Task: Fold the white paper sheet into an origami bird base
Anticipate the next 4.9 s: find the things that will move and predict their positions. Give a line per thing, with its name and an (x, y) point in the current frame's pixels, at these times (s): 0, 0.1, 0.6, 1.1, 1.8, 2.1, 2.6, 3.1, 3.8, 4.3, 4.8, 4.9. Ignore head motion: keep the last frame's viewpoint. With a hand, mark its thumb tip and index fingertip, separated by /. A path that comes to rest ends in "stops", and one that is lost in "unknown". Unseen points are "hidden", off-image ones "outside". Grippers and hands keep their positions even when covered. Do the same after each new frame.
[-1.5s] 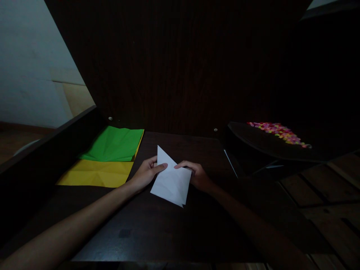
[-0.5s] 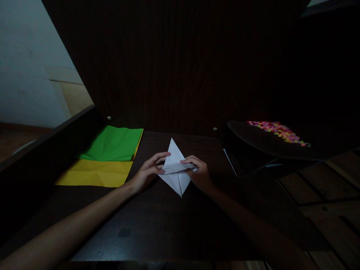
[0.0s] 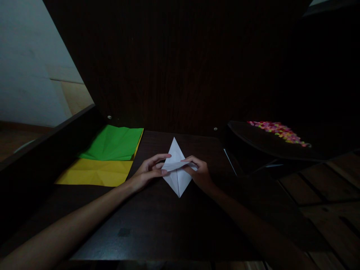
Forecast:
folded white origami paper: (177, 169) (178, 167) (181, 168) (185, 166) (187, 166) (185, 165) (180, 163) (179, 170) (176, 174) stops
left hand: (167, 172)/(172, 156) (169, 174)/(173, 156) (174, 185)/(177, 160) (178, 188)/(178, 158) (181, 191)/(180, 159) (182, 188)/(180, 159) (178, 178)/(174, 158) (176, 175)/(170, 159) (175, 175)/(168, 156) (176, 172)/(171, 168) (171, 163)/(169, 170) (171, 162)/(169, 170)
right hand: (182, 166)/(181, 164) (181, 168)/(182, 164) (186, 167)/(186, 165) (189, 161)/(195, 151) (187, 162)/(197, 148) (181, 168)/(196, 147) (180, 167)/(186, 155) (184, 163)/(184, 163) (184, 168)/(185, 159) (202, 152)/(191, 151) (195, 160)/(191, 150) (195, 161)/(191, 150)

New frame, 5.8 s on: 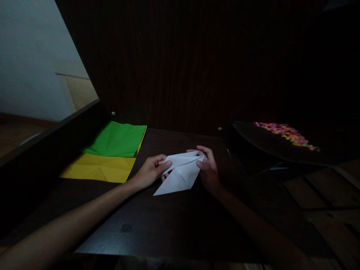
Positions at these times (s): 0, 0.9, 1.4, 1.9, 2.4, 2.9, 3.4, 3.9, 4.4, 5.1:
folded white origami paper: (181, 172) (183, 175) (183, 178) (179, 182) (174, 181) (174, 182) (174, 182) (173, 183) (173, 188) (173, 192)
left hand: (175, 163)/(172, 168) (175, 169)/(176, 155) (176, 173)/(177, 158) (180, 170)/(179, 172) (179, 169)/(174, 174) (179, 169)/(174, 174) (179, 172)/(175, 175) (177, 174)/(180, 168) (178, 176)/(180, 171) (179, 175)/(178, 178)
right hand: (197, 162)/(199, 148) (194, 159)/(199, 149) (196, 158)/(194, 160) (190, 160)/(187, 163) (191, 161)/(186, 161) (190, 160)/(187, 163) (192, 158)/(187, 161) (189, 158)/(187, 162) (185, 165)/(185, 164) (186, 163)/(184, 159)

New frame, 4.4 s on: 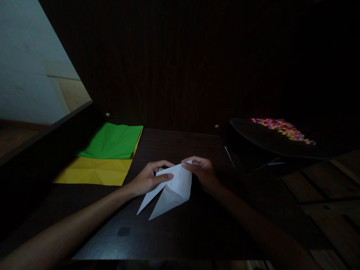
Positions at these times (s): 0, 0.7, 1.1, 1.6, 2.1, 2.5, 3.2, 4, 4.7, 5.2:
folded white origami paper: (170, 188) (170, 192) (169, 192) (169, 188) (169, 195) (171, 192) (177, 193) (178, 195) (177, 195) (177, 199)
left hand: (175, 176)/(177, 171) (176, 175)/(176, 178) (175, 175)/(176, 177) (174, 172)/(177, 162) (174, 171)/(177, 166) (175, 169)/(177, 165) (177, 171)/(176, 174) stops
right hand: (182, 165)/(182, 164) (183, 162)/(180, 159) (185, 162)/(181, 157) (186, 162)/(183, 160) (182, 164)/(182, 169) (181, 164)/(181, 167) (180, 162)/(179, 166) (180, 164)/(179, 166) (179, 164)/(179, 166) (177, 168)/(177, 170)

